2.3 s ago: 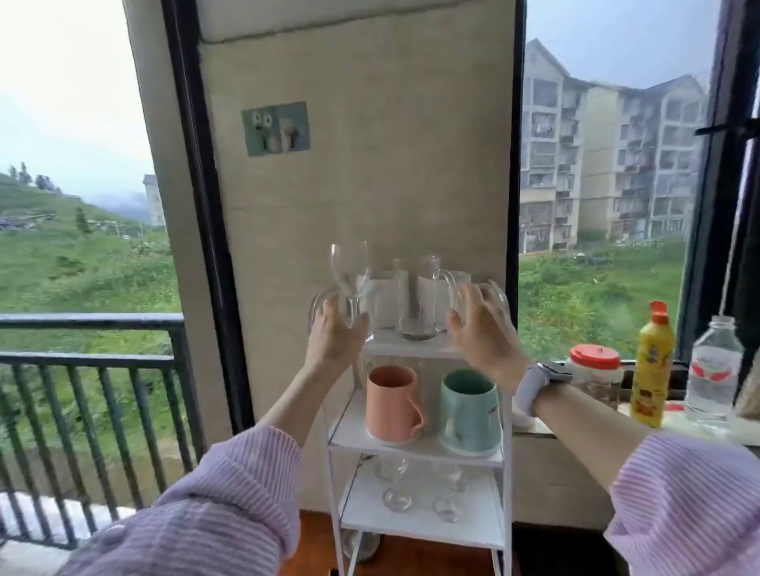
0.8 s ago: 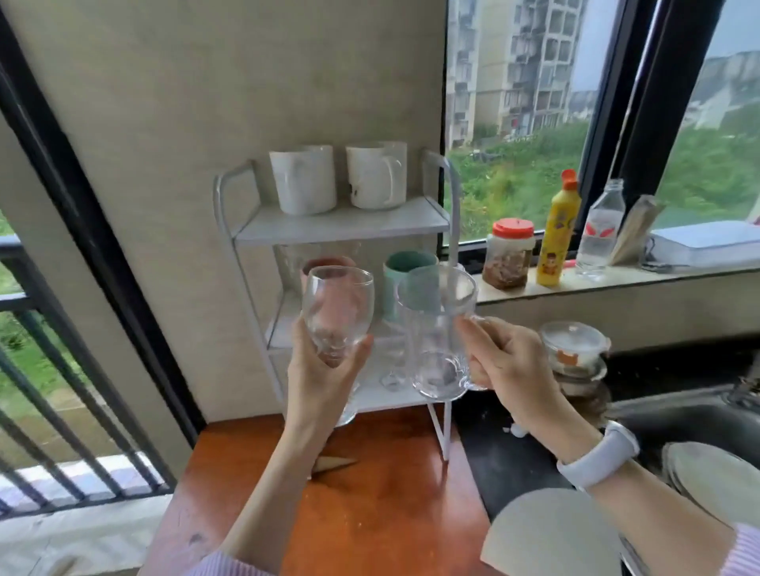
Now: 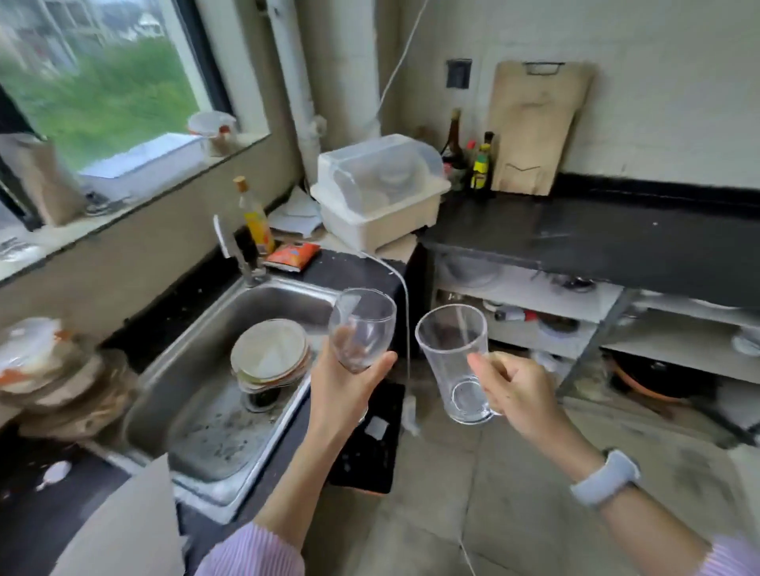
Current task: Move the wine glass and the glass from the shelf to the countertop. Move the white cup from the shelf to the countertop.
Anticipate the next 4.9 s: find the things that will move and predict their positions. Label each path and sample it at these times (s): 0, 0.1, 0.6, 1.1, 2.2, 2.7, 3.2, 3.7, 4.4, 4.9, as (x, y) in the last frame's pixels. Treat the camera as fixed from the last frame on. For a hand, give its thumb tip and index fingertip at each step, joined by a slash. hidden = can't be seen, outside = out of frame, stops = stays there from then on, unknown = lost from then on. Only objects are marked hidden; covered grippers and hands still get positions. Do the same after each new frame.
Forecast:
large wine glass: (361, 335) (430, 315) (592, 201) (633, 144) (636, 155) stops
tall smooth glass mug: (457, 362) (516, 351) (653, 252) (680, 181) (655, 174) (653, 178) (647, 181) stops
left hand: (398, 355)/(369, 329) (446, 341)/(418, 317) (594, 236)/(571, 222) (633, 176)/(613, 168) (631, 185)/(613, 175) (623, 189)/(603, 179) (570, 150)/(563, 142) (424, 200)/(403, 195) unknown
right hand: (471, 354)/(500, 386) (520, 345)/(549, 379) (663, 251)/(680, 270) (687, 183)/(700, 191) (655, 182)/(652, 186) (651, 187)/(653, 191) (592, 154)/(586, 156) (439, 182)/(422, 182) outside unknown

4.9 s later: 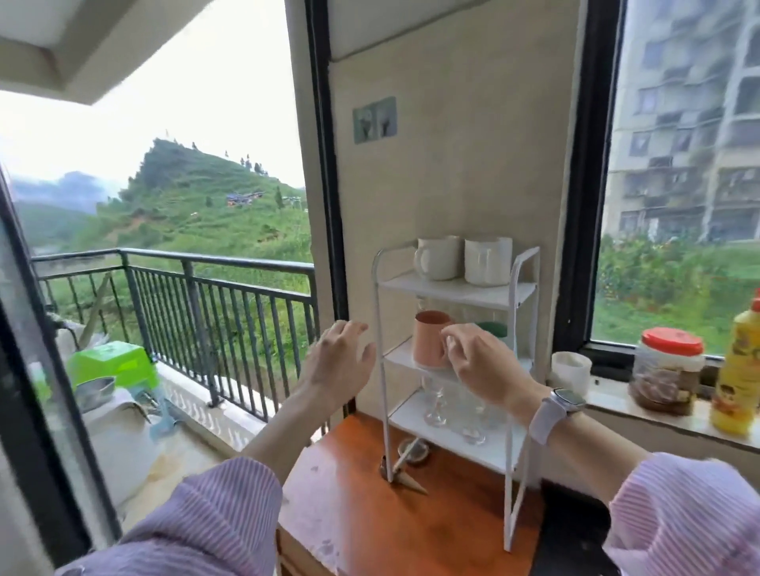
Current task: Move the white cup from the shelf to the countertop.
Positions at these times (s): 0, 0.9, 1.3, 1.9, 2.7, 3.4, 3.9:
white mug: (438, 258) (436, 249) (425, 241) (531, 268) hidden hidden hidden
white mug with small print: (488, 261) (484, 254) (473, 247) (632, 305) hidden hidden hidden
left hand: (371, 340)/(364, 323) (437, 239)/(438, 251) (422, 235)/(425, 249) (525, 279)/(524, 300) unknown
right hand: (452, 338)/(444, 342) (482, 246)/(476, 252) (475, 243)/(470, 254) (646, 321)/(631, 365) unknown

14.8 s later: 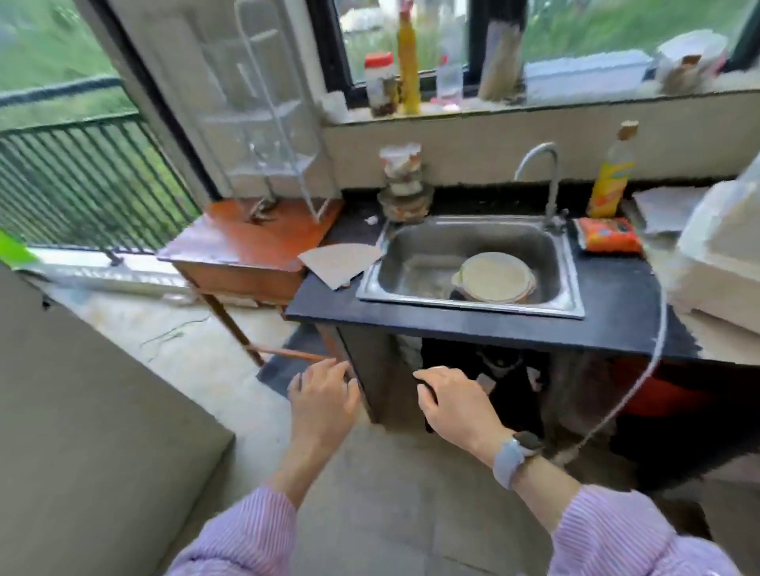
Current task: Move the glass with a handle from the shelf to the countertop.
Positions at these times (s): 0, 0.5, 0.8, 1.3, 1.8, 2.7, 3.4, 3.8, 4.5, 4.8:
faceted glass mug: hidden (201, 89) (201, 89) (201, 89) (201, 89) (184, 89) (195, 126) (305, 165) outside outside
ribbed glass mug: hidden (237, 87) (237, 87) (237, 87) (237, 87) (224, 86) (233, 141) (330, 202) outside outside
left hand: (351, 383)/(346, 369) (203, 359)/(200, 356) (206, 278)/(206, 278) (189, 183)/(194, 183) (191, 103)/(184, 94) (178, 89)/(179, 96) (194, 127)/(185, 142) (316, 175)/(291, 186) outside/(710, 367) outside
right hand: (420, 381)/(412, 367) (252, 329)/(258, 343) (241, 262)/(246, 274) (219, 184)/(222, 190) (210, 102)/(220, 93) (205, 90)/(231, 78) (218, 153)/(241, 133) (325, 220)/(348, 203) (745, 513)/outside outside

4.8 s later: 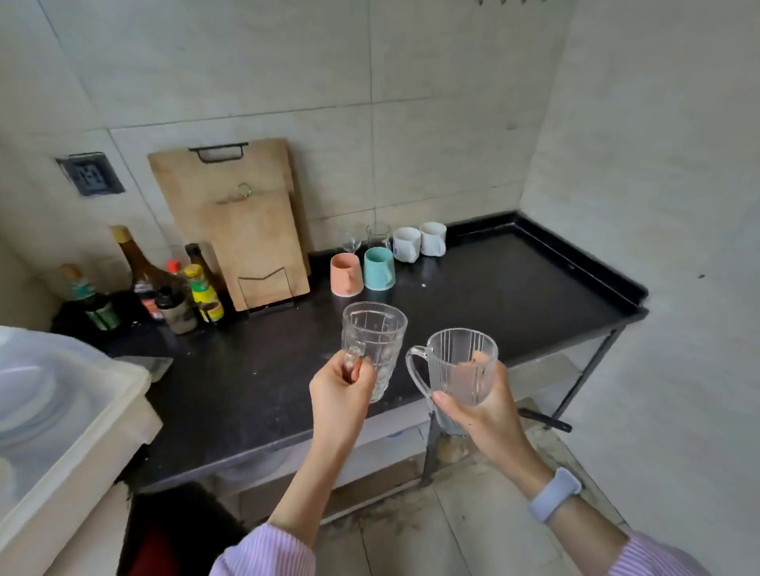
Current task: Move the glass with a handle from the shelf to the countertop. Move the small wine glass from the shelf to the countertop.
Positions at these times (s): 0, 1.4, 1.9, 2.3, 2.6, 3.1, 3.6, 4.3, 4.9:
faceted glass mug: (372, 347) (422, 237) (419, 242) (423, 245) (423, 245) hidden hidden hidden hidden
ribbed glass mug: (460, 375) (449, 244) (447, 244) (450, 245) (450, 245) hidden hidden hidden hidden
left hand: (363, 359)/(350, 385) (418, 261)/(418, 267) (422, 267)/(420, 270) (421, 285)/(409, 280) (399, 301)/(391, 298) (246, 562)/(223, 560) unknown
right hand: (433, 392)/(466, 353) (437, 265)/(452, 248) (434, 266)/(450, 251) (445, 278)/(454, 268) (421, 288)/(418, 287) (282, 479)/(262, 480) unknown

